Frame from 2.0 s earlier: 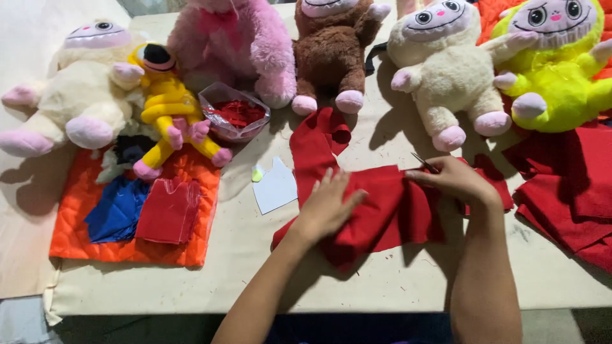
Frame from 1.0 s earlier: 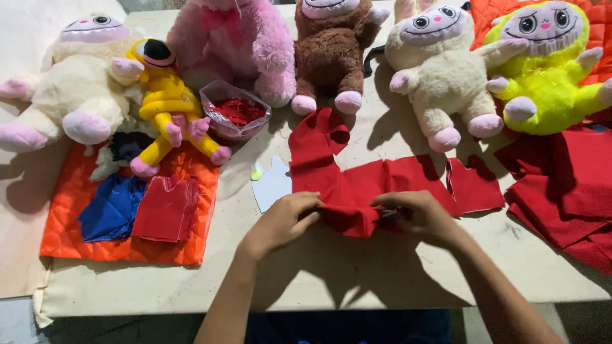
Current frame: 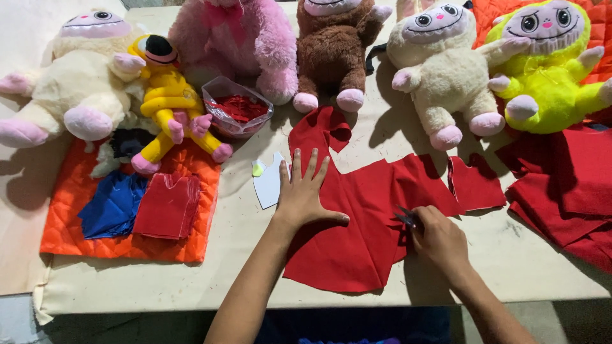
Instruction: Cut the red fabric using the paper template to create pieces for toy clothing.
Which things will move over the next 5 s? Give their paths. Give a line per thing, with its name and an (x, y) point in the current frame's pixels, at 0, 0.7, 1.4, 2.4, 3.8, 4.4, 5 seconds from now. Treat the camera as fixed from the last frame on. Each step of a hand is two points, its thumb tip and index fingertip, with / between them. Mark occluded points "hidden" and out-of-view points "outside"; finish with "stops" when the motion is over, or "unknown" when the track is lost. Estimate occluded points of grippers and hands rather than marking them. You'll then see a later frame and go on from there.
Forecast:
large red fabric piece: (361, 218) (349, 222) (353, 227) (363, 231) stops
white paper template: (269, 184) (279, 178) (257, 167) (322, 170) stops
thread snips: (408, 220) (369, 189) (351, 176) (377, 162) (375, 163) (373, 147) (377, 130)
left hand: (350, 223)/(327, 159) (288, 185)/(245, 165) (262, 167)/(242, 159) (349, 203)/(337, 178) (359, 204)/(336, 179) (339, 191)/(335, 186) (334, 189)/(332, 180)
right hand: (412, 234)/(412, 215) (372, 199)/(376, 183) (344, 186)/(347, 174) (372, 175)/(369, 166) (365, 173)/(369, 167) (366, 156)/(369, 147) (368, 142)/(380, 129)

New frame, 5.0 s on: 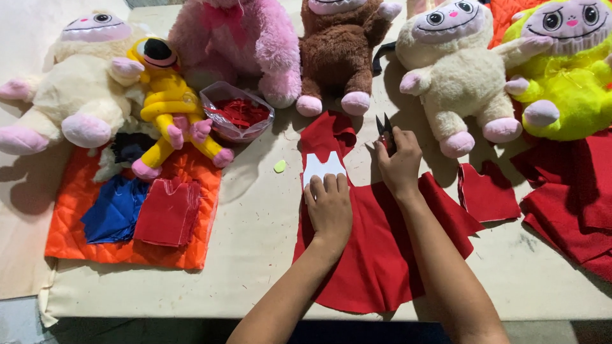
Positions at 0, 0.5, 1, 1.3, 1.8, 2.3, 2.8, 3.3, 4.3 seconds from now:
thread snips: (386, 137) (384, 137) (374, 153) stops
yellow tailor's chalk: (280, 166) (280, 166) (280, 166) (280, 166) (348, 139) (346, 166) (346, 163) (346, 159) (354, 157)
left hand: (341, 191)/(339, 182) (344, 190)/(338, 174) (341, 195)/(338, 176) (337, 197)/(333, 184) (337, 196)/(337, 167) stops
right hand: (377, 143)/(391, 130) (378, 143)/(388, 130) (341, 143)/(341, 138) (285, 164)/(279, 158) (355, 141)/(347, 132) (349, 163)/(344, 160) (351, 164)/(346, 161) (348, 161)/(346, 157) (362, 154)/(358, 148)

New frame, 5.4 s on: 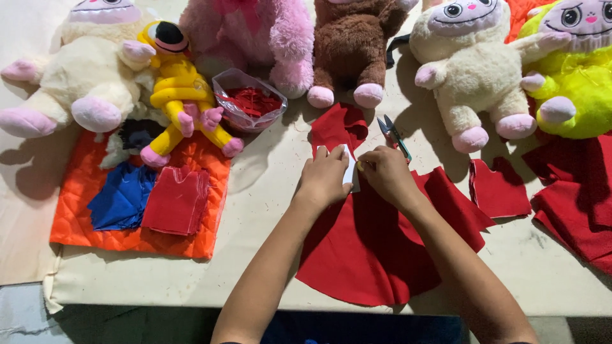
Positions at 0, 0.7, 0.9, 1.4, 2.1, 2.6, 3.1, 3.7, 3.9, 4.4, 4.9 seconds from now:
white paper template: (337, 166) (338, 165) (339, 166) (339, 167) (337, 167) (332, 164) (326, 162) stops
yellow tailor's chalk: (360, 164) (359, 166) (359, 167) (365, 165) (374, 162) (365, 145) hidden hidden hidden hidden hidden
left hand: (350, 186)/(345, 158) (350, 186)/(346, 157) (350, 187)/(346, 157) (350, 187)/(345, 157) (349, 185)/(347, 158) (356, 183)/(347, 161) (344, 196)/(342, 190) (344, 197)/(340, 189) (344, 197)/(339, 194) stops
right hand: (367, 165)/(357, 163) (367, 178)/(361, 174) (364, 166)/(359, 164) (364, 178)/(360, 176) (379, 161)/(373, 156) (369, 147)/(365, 136) (349, 137)/(341, 135) (347, 138)/(348, 143) (344, 141)/(347, 145) (344, 140)/(344, 144) (342, 141)/(339, 145)

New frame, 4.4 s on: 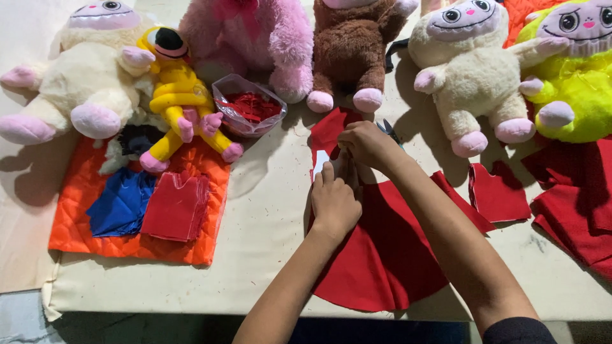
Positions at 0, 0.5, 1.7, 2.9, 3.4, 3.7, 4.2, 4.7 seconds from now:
left hand: (346, 202)/(340, 201) (346, 202)/(339, 202) (360, 187)/(343, 184) (354, 189)/(341, 179) (362, 189)/(348, 178) (348, 205)/(337, 195) (348, 208)/(334, 210) (361, 188)/(350, 170)
right hand: (344, 144)/(345, 148) (343, 146)/(339, 149) (342, 150)/(341, 157) (341, 143)/(335, 149) (341, 151)/(347, 160) (333, 155)/(336, 156) (339, 155)/(339, 157) (336, 155)/(343, 161)

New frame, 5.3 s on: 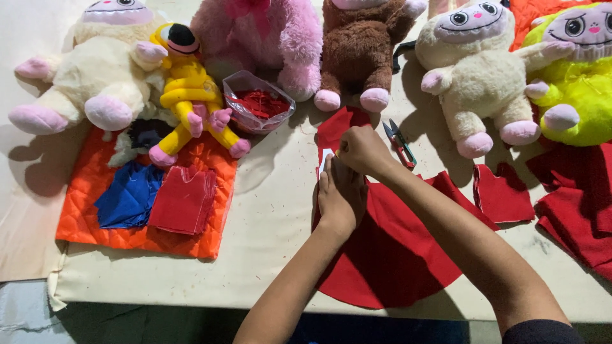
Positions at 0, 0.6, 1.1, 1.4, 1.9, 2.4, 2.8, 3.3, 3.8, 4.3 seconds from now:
white paper template: (326, 163) (327, 168) (326, 167) (327, 165) (330, 165) (330, 168) (332, 170) (339, 177) (338, 170) (340, 178)
left hand: (369, 184)/(352, 159) (346, 208)/(341, 187) (361, 202)/(340, 197) (352, 208)/(335, 210) (358, 207)/(339, 193) (381, 186)/(352, 173) (373, 188)/(356, 178) (372, 190)/(355, 179) (371, 189)/(357, 175) (370, 188)/(352, 186)
right hand: (344, 154)/(345, 156) (335, 145)/(336, 143) (337, 146)/(337, 147) (336, 147)/(334, 147) (333, 147)/(333, 147) (324, 149)/(330, 151) (321, 150)/(329, 151) (324, 150)/(324, 153) (328, 147)/(327, 155) (328, 153)/(329, 160)

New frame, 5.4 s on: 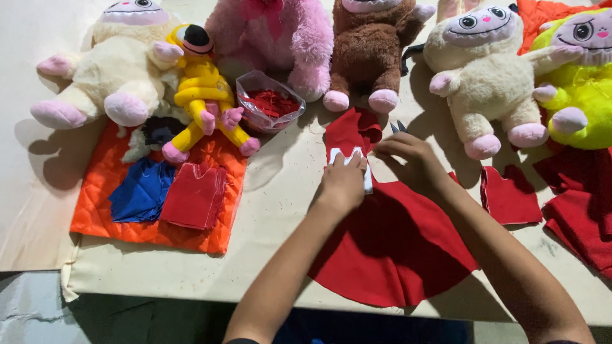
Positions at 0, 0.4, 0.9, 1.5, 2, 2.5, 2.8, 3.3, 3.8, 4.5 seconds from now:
white paper template: (349, 167) (358, 175) (357, 178) (357, 177) (355, 177) (363, 174) (358, 169) (345, 159) (326, 179) (328, 182)
yellow tailor's chalk: hidden (388, 176) (375, 178) hidden hidden hidden hidden hidden hidden hidden
left hand: (355, 183)/(363, 162) (347, 175)/(357, 165) (355, 180)/(353, 164) (359, 183)/(356, 167) (359, 182)/(356, 163) (361, 158)/(354, 162) (362, 165)/(357, 158) (360, 177)/(360, 172) (360, 187)/(357, 173) (362, 185)/(359, 171)
right hand: (377, 156)/(373, 150) (390, 176)/(389, 168) (380, 179)/(372, 173) (379, 190)/(373, 192) (369, 194)/(362, 192) (336, 198)/(334, 197) (352, 192)/(344, 189) (374, 134)/(369, 128) (317, 172)/(314, 177) (321, 172)/(320, 175)

